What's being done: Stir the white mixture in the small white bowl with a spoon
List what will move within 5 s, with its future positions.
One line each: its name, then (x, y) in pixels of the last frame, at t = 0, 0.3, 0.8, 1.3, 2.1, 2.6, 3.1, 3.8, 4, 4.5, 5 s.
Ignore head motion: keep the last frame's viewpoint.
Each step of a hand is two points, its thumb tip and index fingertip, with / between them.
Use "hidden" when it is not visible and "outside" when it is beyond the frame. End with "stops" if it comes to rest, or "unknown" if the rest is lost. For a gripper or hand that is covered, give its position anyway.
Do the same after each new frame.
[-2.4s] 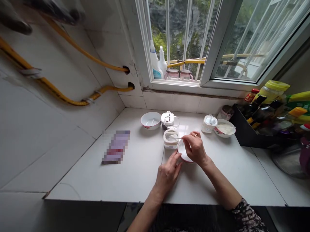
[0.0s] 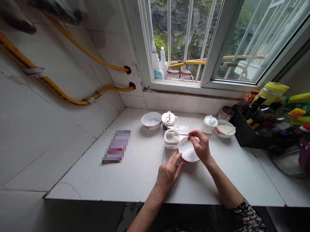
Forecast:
small white plastic spoon: (181, 133) (179, 138) (190, 146) (190, 143) (192, 143) (190, 143) (191, 140) (183, 136) (193, 142) stops
right hand: (190, 135)/(189, 136) (188, 142)/(183, 142) (195, 143)/(194, 146) (198, 141)/(195, 143) (199, 141)/(197, 143) (198, 141)/(196, 143) (201, 138)/(199, 139) (192, 139)/(188, 140) (198, 141)/(196, 144) (198, 142)/(195, 144) (201, 139)/(199, 141)

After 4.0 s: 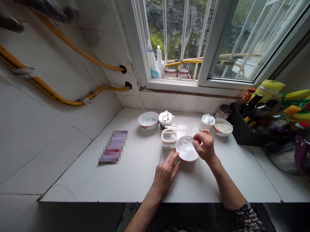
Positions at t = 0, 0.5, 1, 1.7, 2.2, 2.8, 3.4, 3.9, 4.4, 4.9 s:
small white plastic spoon: (190, 140) (187, 144) (188, 142) (180, 131) (180, 135) (187, 145) (188, 140) (174, 138) (193, 143) (188, 146)
right hand: (195, 140)/(194, 143) (195, 141)/(193, 143) (198, 138)/(197, 140) (189, 131)/(187, 131) (191, 137)/(187, 139) (194, 141)/(191, 144) (198, 136)/(197, 137) (182, 140)/(175, 140) (199, 138)/(197, 142) (195, 140)/(192, 143)

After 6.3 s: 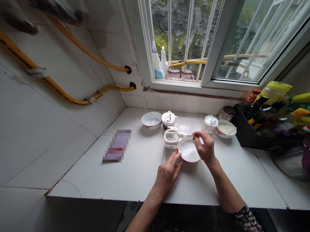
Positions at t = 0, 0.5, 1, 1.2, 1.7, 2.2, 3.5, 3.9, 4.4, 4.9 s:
small white plastic spoon: (186, 136) (189, 142) (190, 143) (190, 143) (188, 137) (180, 135) (191, 144) (191, 141) (179, 135) (192, 142)
right hand: (196, 136)/(191, 136) (194, 141)/(191, 143) (197, 140)/(194, 142) (199, 139)/(197, 139) (197, 134)/(196, 134) (189, 137)/(184, 137) (200, 139)/(197, 140) (201, 137)/(198, 138) (187, 136)/(184, 137) (199, 138)/(196, 141)

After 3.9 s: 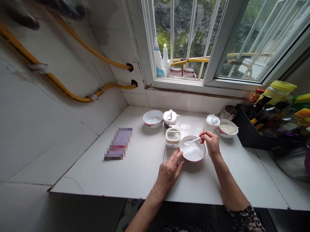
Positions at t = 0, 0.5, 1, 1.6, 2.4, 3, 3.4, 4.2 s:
small white plastic spoon: (193, 140) (181, 134) (194, 141) (189, 142) (192, 142) (181, 133) (195, 137) (198, 143)
right hand: (202, 137)/(200, 137) (189, 135)/(185, 136) (201, 137)/(197, 140) (195, 139)/(192, 141) (201, 138)/(198, 139) (191, 133)/(188, 133) (203, 134)/(200, 136) (207, 136)/(205, 138)

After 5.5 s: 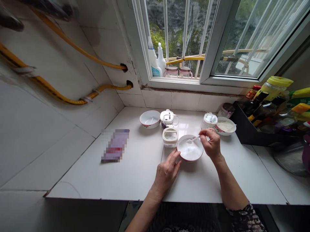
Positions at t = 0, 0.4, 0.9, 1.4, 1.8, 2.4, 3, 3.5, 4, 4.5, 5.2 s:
small white plastic spoon: (194, 139) (193, 143) (195, 141) (192, 138) (177, 135) (194, 144) (193, 143) (194, 143) (194, 143) (191, 143) (176, 137)
right hand: (203, 135)/(199, 137) (199, 137)/(197, 141) (203, 135)/(200, 137) (202, 133)/(200, 134) (185, 136)/(181, 137) (201, 137)/(198, 141) (201, 136)/(199, 138) (201, 136)/(199, 140) (201, 136)/(199, 139) (199, 137)/(196, 139) (185, 138)/(179, 139)

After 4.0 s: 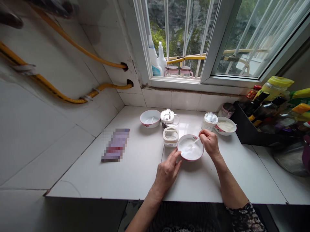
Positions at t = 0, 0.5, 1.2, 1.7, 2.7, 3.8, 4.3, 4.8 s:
small white plastic spoon: (195, 142) (192, 143) (176, 137) (191, 142) (190, 138) (189, 143) (190, 140) (186, 133)
right hand: (202, 136)/(200, 139) (199, 137)/(197, 139) (185, 138)/(179, 138) (196, 138)/(193, 141) (200, 134)/(197, 134) (194, 139)/(191, 141) (200, 135)/(197, 136) (195, 130)/(194, 130)

